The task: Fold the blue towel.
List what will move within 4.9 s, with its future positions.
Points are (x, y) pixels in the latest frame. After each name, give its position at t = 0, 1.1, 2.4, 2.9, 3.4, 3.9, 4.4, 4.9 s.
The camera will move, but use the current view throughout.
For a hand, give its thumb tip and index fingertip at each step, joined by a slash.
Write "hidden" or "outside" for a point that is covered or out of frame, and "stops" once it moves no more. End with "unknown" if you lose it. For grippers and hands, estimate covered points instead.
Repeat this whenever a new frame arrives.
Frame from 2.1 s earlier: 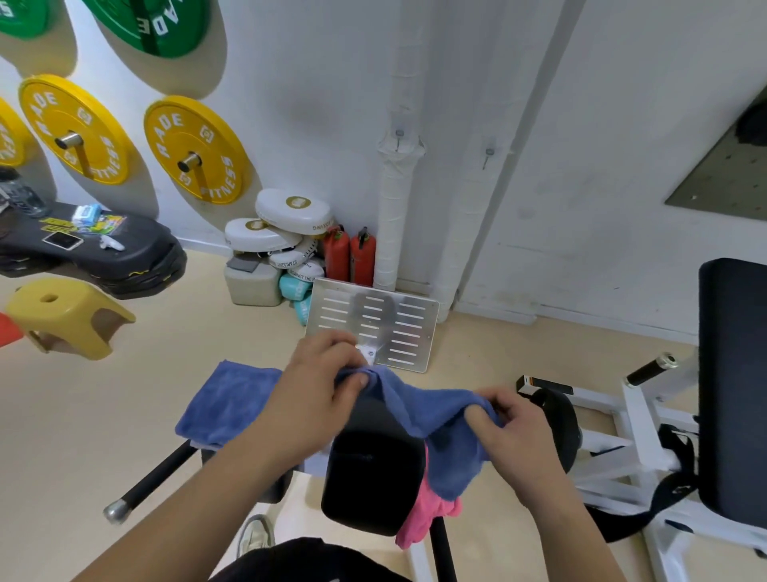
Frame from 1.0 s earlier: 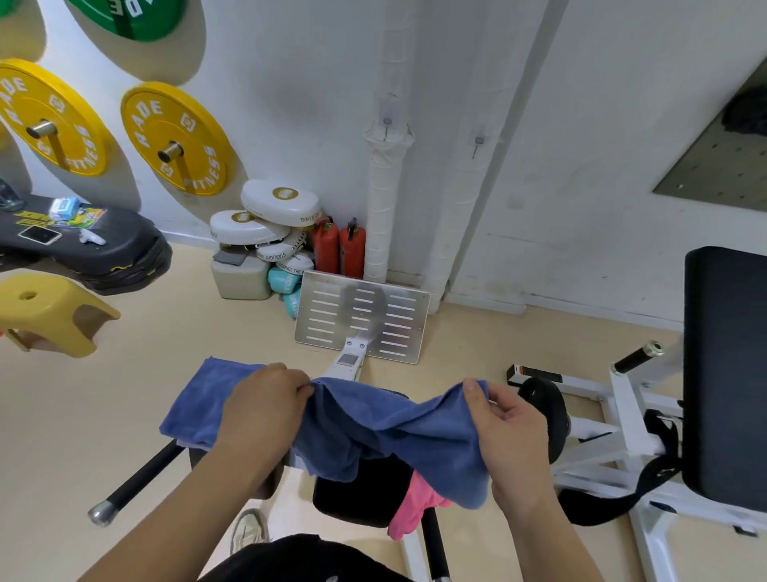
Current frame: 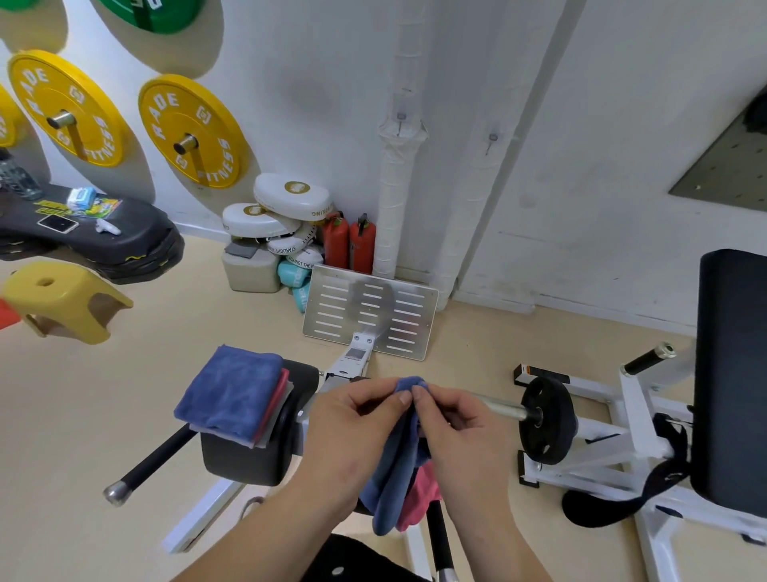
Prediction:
blue towel: (398, 456) (398, 475) (471, 400) (406, 444) (394, 412) (395, 427) (400, 428) (391, 423)
left hand: (405, 395)/(417, 381) (406, 412)/(403, 386) (361, 385)/(360, 394) (324, 399)/(320, 414) (375, 390)/(389, 386) (388, 395)/(409, 391) (385, 409)/(410, 396) (354, 367)/(379, 359)
right hand: (417, 393)/(417, 387) (413, 413)/(403, 415) (587, 353)/(579, 358) (526, 389)/(516, 400) (412, 392)/(417, 396) (410, 406)/(413, 405) (420, 419)/(415, 393) (448, 408)/(447, 402)

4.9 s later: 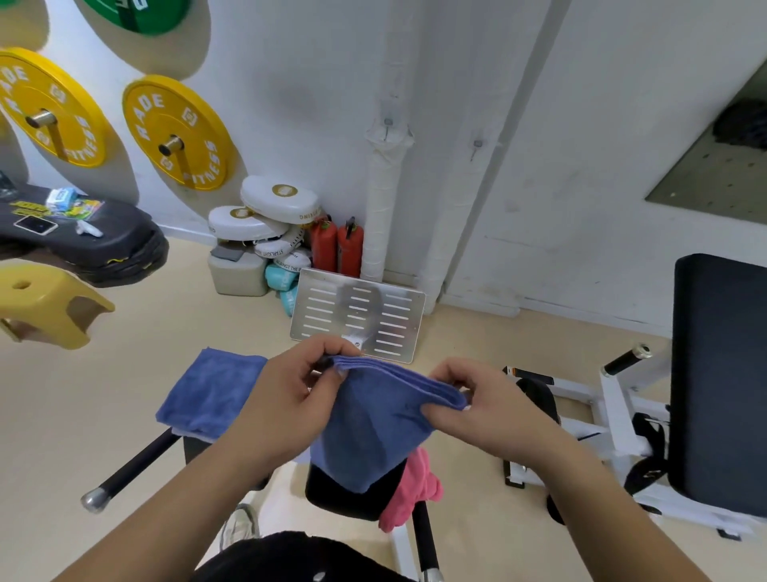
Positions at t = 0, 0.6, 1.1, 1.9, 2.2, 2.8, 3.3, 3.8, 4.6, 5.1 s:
blue towel: (374, 420) (362, 456) (421, 402) (416, 409) (405, 415) (379, 386) (314, 313) (300, 348) (273, 368) (293, 363)
left hand: (338, 366)/(362, 357) (389, 368)/(399, 342) (357, 456)/(347, 451) (335, 433)/(339, 430) (344, 401)/(354, 435) (338, 438)/(336, 434) (283, 370)/(290, 342) (267, 367)/(274, 350) (236, 387)/(237, 370) (219, 358)/(228, 354)
right hand: (430, 405)/(429, 399) (390, 383)/(387, 363) (469, 329)/(462, 334) (441, 358)/(432, 360) (424, 371)/(411, 370) (393, 338)/(381, 337) (347, 275)/(323, 264) (314, 272)/(293, 265) (274, 307)/(250, 308) (377, 308)/(374, 326)

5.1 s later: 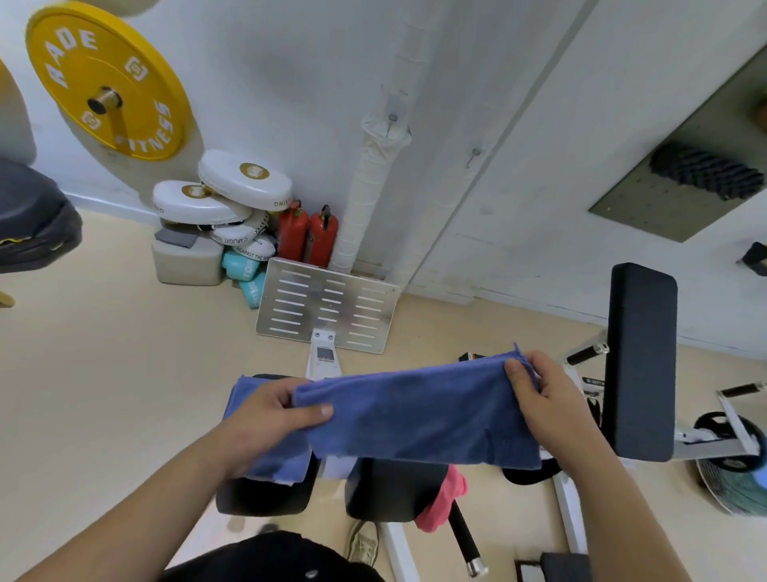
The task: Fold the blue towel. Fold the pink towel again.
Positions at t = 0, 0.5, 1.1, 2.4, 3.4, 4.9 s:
blue towel: (417, 414) (325, 436) (302, 423) (265, 420) stops
pink towel: (443, 498) (443, 498) (443, 498) (443, 498) (487, 455) (533, 432)
left hand: (336, 413)/(336, 405) (319, 386)/(324, 403) (272, 415)/(260, 383) (374, 434)/(381, 417) (454, 452)/(458, 447) (512, 426)/(498, 415)
right hand: (509, 360)/(506, 378) (351, 385)/(342, 396) (326, 381)/(316, 378) (389, 426)/(382, 431) (499, 452)/(500, 455) (591, 387)/(595, 385)

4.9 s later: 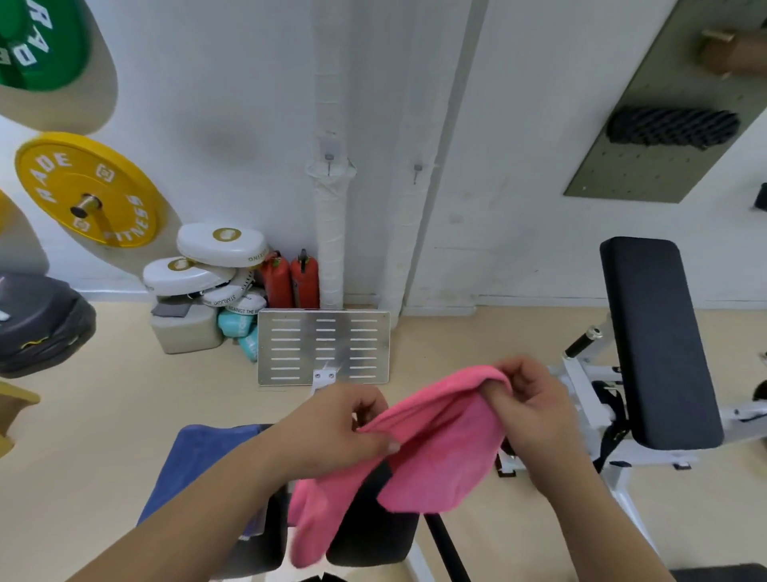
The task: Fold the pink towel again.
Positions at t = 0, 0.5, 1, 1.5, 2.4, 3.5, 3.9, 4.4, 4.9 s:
pink towel: (419, 444) (481, 442) (449, 474) (398, 462) (418, 502) (396, 500) (421, 518) (461, 452) (413, 456)
left hand: (396, 441)/(383, 431) (362, 451)/(370, 456) (431, 434)/(449, 399) (343, 398)/(357, 395) (410, 426)/(430, 421) (397, 446)/(421, 448) (403, 503)/(396, 498) (354, 459)/(361, 468) (318, 384)/(325, 399)
right hand: (484, 383)/(481, 381) (582, 408)/(572, 397) (438, 425)/(428, 416) (452, 473)/(475, 483) (426, 427)/(421, 428) (409, 462)/(403, 431) (437, 437)/(438, 453) (564, 407)/(556, 412) (540, 395)/(530, 403)

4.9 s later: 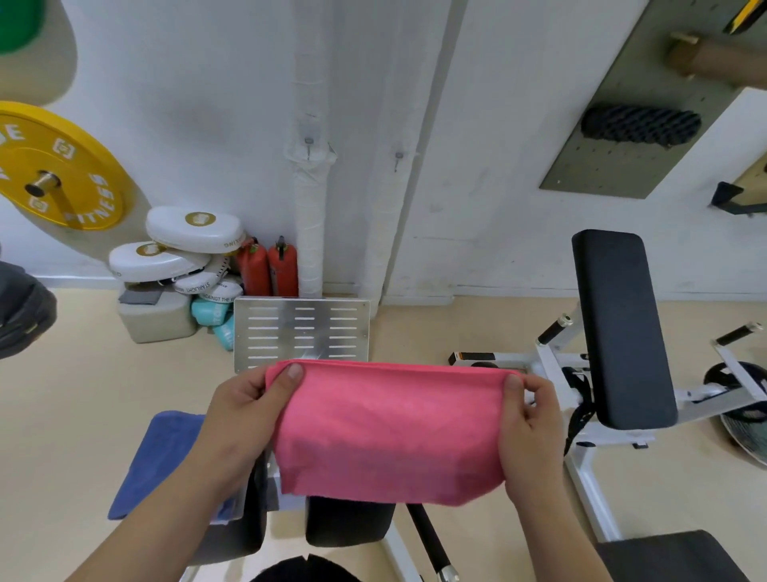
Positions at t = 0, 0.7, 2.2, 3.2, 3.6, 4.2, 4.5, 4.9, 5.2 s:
pink towel: (393, 432) (377, 453) (397, 448) (371, 468) (367, 496) outside outside outside outside
left hand: (299, 363)/(307, 378) (370, 413)/(395, 417) (316, 443)/(321, 450) (332, 546)/(345, 545) (288, 552)/(276, 554) outside outside outside outside
right hand: (515, 372)/(505, 380) (375, 410)/(379, 424) (442, 375)/(436, 383) (392, 407)/(386, 414) (405, 428)/(398, 433) (425, 499)/(423, 506) (382, 525)/(384, 533) (274, 521)/(273, 540) outside

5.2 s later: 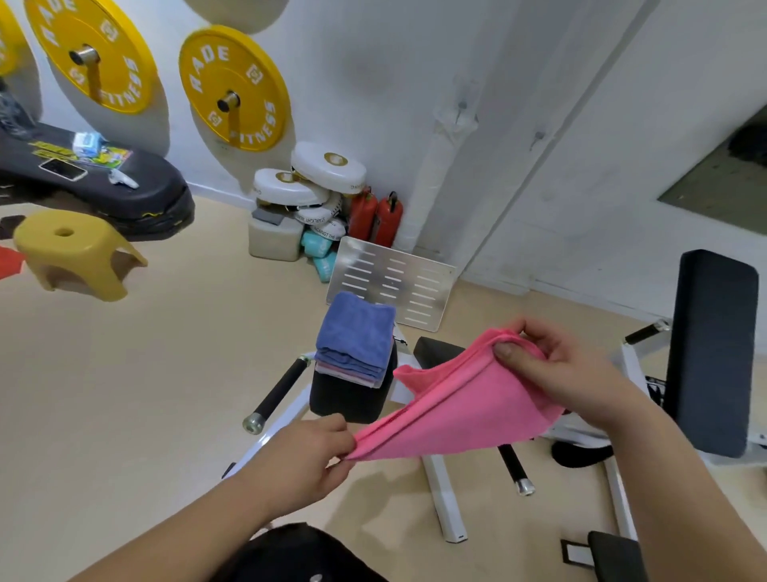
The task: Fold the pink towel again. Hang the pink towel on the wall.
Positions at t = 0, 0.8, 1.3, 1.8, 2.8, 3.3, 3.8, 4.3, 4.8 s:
pink towel: (467, 406) (490, 412) (498, 446) (465, 432) (108, 254) (209, 145) (300, 12) outside outside
left hand: (350, 462)/(343, 466) (376, 471)/(364, 469) (415, 480)/(415, 388) (375, 449)/(382, 437) (115, 233)/(128, 243) (189, 134)/(196, 128) (292, 6)/(301, 5) outside outside
right hand: (495, 342)/(496, 351) (528, 328)/(529, 335) (522, 390)/(517, 392) (542, 367)/(540, 381) (116, 223)/(129, 266) (245, 115)/(232, 124) (334, 55)/(346, 68) outside outside

